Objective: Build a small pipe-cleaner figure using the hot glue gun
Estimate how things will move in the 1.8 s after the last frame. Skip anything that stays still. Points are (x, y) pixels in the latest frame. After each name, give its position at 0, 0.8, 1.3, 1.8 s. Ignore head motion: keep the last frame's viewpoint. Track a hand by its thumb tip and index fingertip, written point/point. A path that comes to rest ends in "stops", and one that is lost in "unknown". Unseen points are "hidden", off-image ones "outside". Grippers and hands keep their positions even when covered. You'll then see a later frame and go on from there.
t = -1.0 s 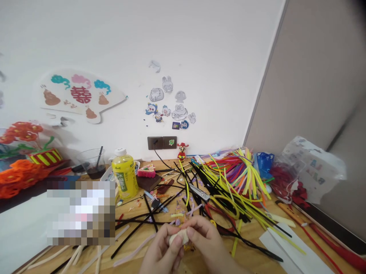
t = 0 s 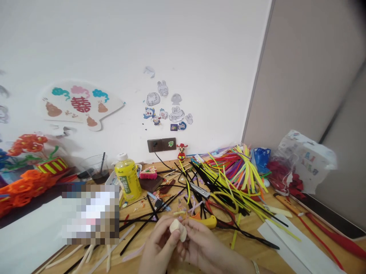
cream pipe-cleaner figure with purple tip: (178, 229) (179, 224) (180, 221) (175, 220)
right hand: (185, 226)/(179, 230) (189, 220)/(185, 227) (187, 219)/(183, 213) (184, 224)/(179, 216)

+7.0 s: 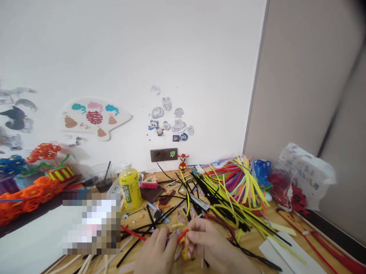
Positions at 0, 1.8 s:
right hand: (187, 235)/(189, 236) (187, 236)/(194, 245)

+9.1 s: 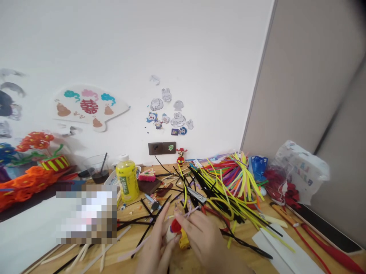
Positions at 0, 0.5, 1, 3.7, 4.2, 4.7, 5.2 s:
cream pipe-cleaner figure with purple tip: (171, 233) (171, 233) hidden hidden (156, 225) (162, 225) (161, 226)
red pipe cleaner: (176, 226) (175, 227) (171, 229) hidden (169, 240) (172, 242) (172, 243)
yellow hot glue gun: (184, 239) (184, 239) (184, 239) (184, 239) (196, 201) (191, 208) (190, 211)
right hand: (186, 229)/(174, 213) (184, 235)/(170, 218) (181, 238)/(166, 223) (198, 235)/(186, 221) (194, 204)/(193, 203) (194, 208)/(194, 217) (191, 213)/(190, 210)

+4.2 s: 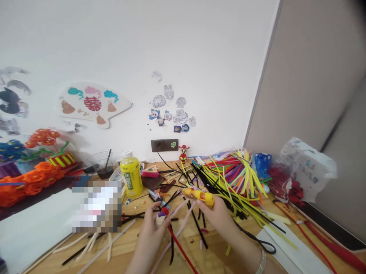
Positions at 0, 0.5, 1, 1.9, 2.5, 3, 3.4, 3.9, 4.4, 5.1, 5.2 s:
cream pipe-cleaner figure with purple tip: (160, 219) (165, 219) (165, 220) (164, 218) (163, 217) (163, 217) (166, 220) (173, 228) (177, 229) stops
red pipe cleaner: (173, 234) (175, 236) (176, 237) (175, 235) (174, 234) (173, 234) (177, 235) (181, 235) (190, 223) (185, 217) (184, 217)
yellow hot glue gun: (200, 196) (196, 203) (194, 206) (192, 206) (194, 204) (194, 205) (197, 205) (188, 225) stops
left hand: (173, 213)/(163, 205) (172, 214)/(164, 199) (171, 214)/(163, 199) (170, 214)/(161, 199) (167, 214)/(160, 198) (168, 213)/(160, 199) (173, 217)/(163, 200) (182, 225)/(170, 202) (183, 229)/(174, 207) (185, 231)/(181, 230) (184, 231)/(180, 230)
right hand: (197, 200)/(196, 199) (197, 204)/(197, 212) (194, 208)/(193, 205) (194, 208)/(194, 204) (196, 207)/(193, 205) (195, 208)/(195, 210) (198, 206)/(200, 205) (186, 224)/(181, 219) (189, 212)/(193, 218) (193, 220)/(184, 219) (192, 222)/(184, 220)

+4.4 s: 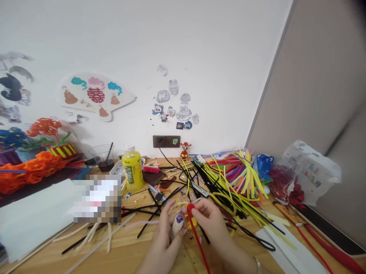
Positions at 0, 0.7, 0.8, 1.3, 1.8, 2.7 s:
red pipe cleaner: (191, 219) (187, 213) (186, 213) (185, 214) (184, 214) (188, 220)
left hand: (184, 225)/(175, 202) (185, 227)/(181, 226) (184, 227)/(181, 225) (184, 225)/(181, 224) (184, 226)/(181, 224) (184, 228)/(185, 227)
right hand: (190, 208)/(194, 214) (194, 216)/(185, 215) (193, 218)/(185, 216) (192, 219)/(184, 218) (188, 226)/(179, 204) (187, 231)/(182, 202)

